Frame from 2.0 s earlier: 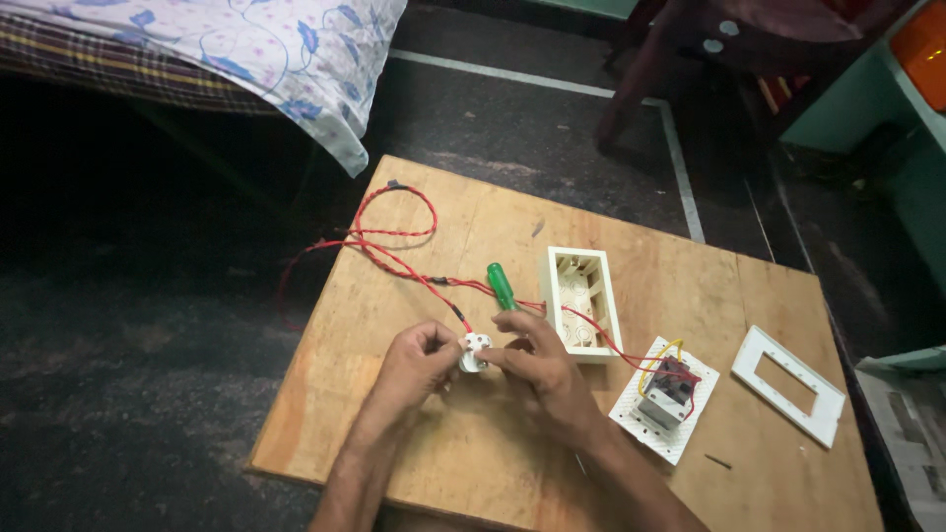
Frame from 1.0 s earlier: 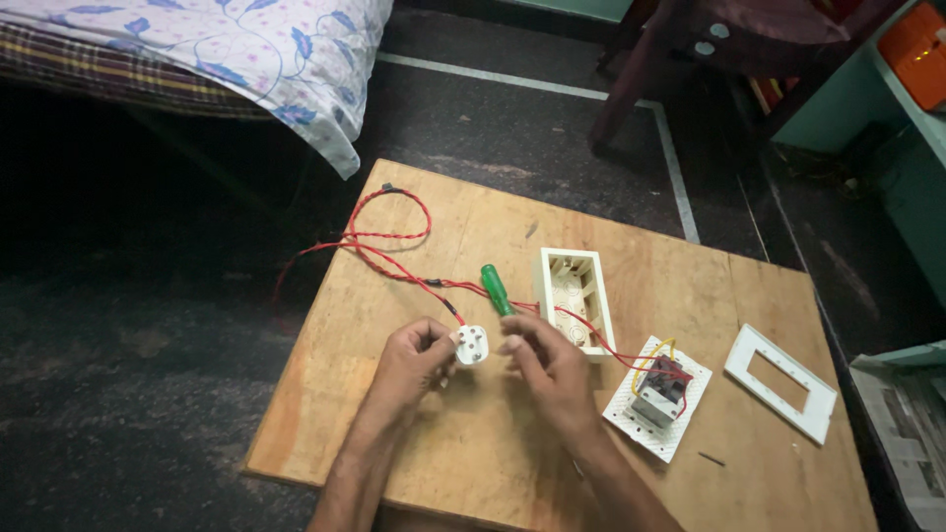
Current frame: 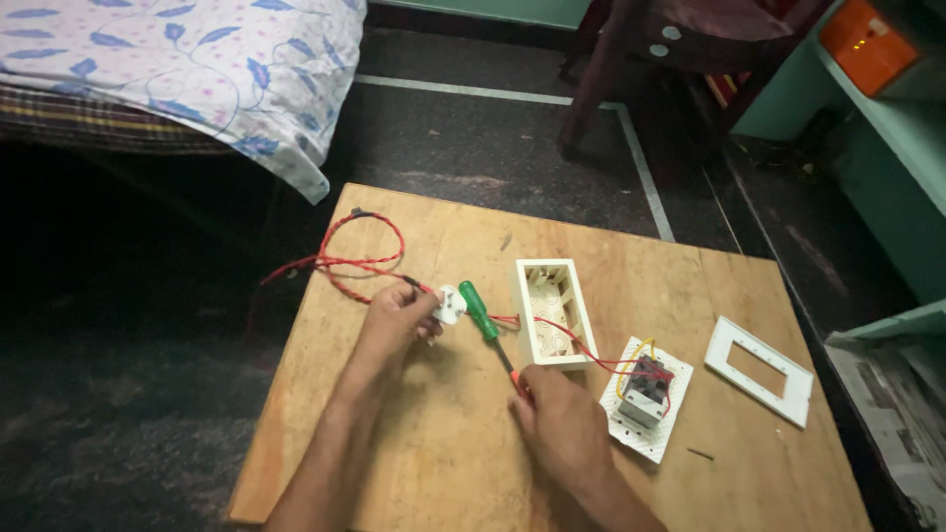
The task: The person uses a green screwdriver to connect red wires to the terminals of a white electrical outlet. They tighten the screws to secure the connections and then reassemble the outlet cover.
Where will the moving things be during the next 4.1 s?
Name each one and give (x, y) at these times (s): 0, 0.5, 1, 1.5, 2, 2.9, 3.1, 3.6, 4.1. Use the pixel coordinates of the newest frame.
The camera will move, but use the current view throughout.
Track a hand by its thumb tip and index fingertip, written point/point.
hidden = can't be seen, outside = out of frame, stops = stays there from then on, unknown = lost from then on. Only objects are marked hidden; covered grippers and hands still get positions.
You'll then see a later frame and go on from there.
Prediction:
green-handled screwdriver: (501, 355) (592, 280) (549, 196) (535, 197) (541, 197) (525, 211) (527, 224) (516, 209) (503, 210)
left hand: (440, 293)/(438, 307) (452, 294)/(446, 310) (455, 283)/(451, 300) stops
right hand: (512, 394)/(527, 385) (596, 356)/(586, 340) (506, 242)/(499, 232) (494, 240)/(487, 231) (498, 241)/(490, 231) (484, 254)/(489, 249) (477, 257)/(489, 248) (480, 254)/(481, 248) (474, 250)/(477, 240)

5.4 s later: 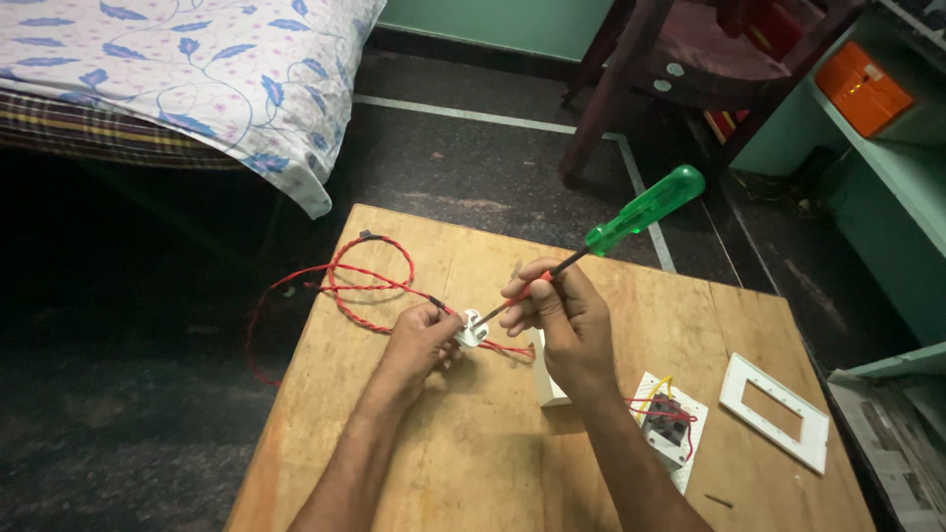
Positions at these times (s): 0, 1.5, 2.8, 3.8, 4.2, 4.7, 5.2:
green-handled screwdriver: (585, 250) (577, 262) (546, 252) (558, 291) (558, 273) (566, 267) (579, 295)
right hand: (540, 281)/(524, 275) (523, 299)/(519, 290) (516, 287)/(504, 276) (508, 255)/(595, 174) (503, 240)/(614, 158) (639, 229)/(607, 167) (746, 263)/(624, 268)

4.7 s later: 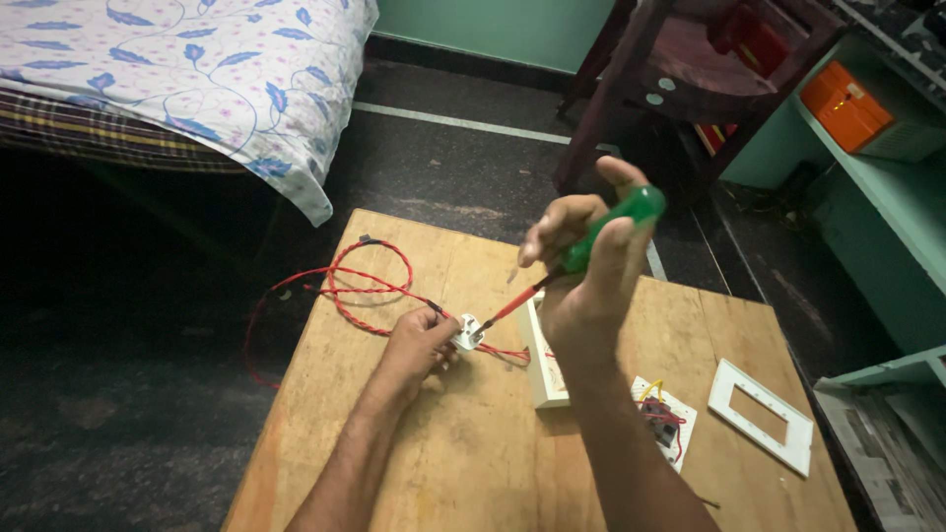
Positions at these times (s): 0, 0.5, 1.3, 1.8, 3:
green-handled screwdriver: (563, 267) (576, 294) (576, 285) (557, 278) (557, 283)
right hand: (632, 231)/(603, 173) (732, 263)/(618, 269) (706, 257)/(617, 253) (590, 250)/(633, 214) (608, 257)/(639, 221)

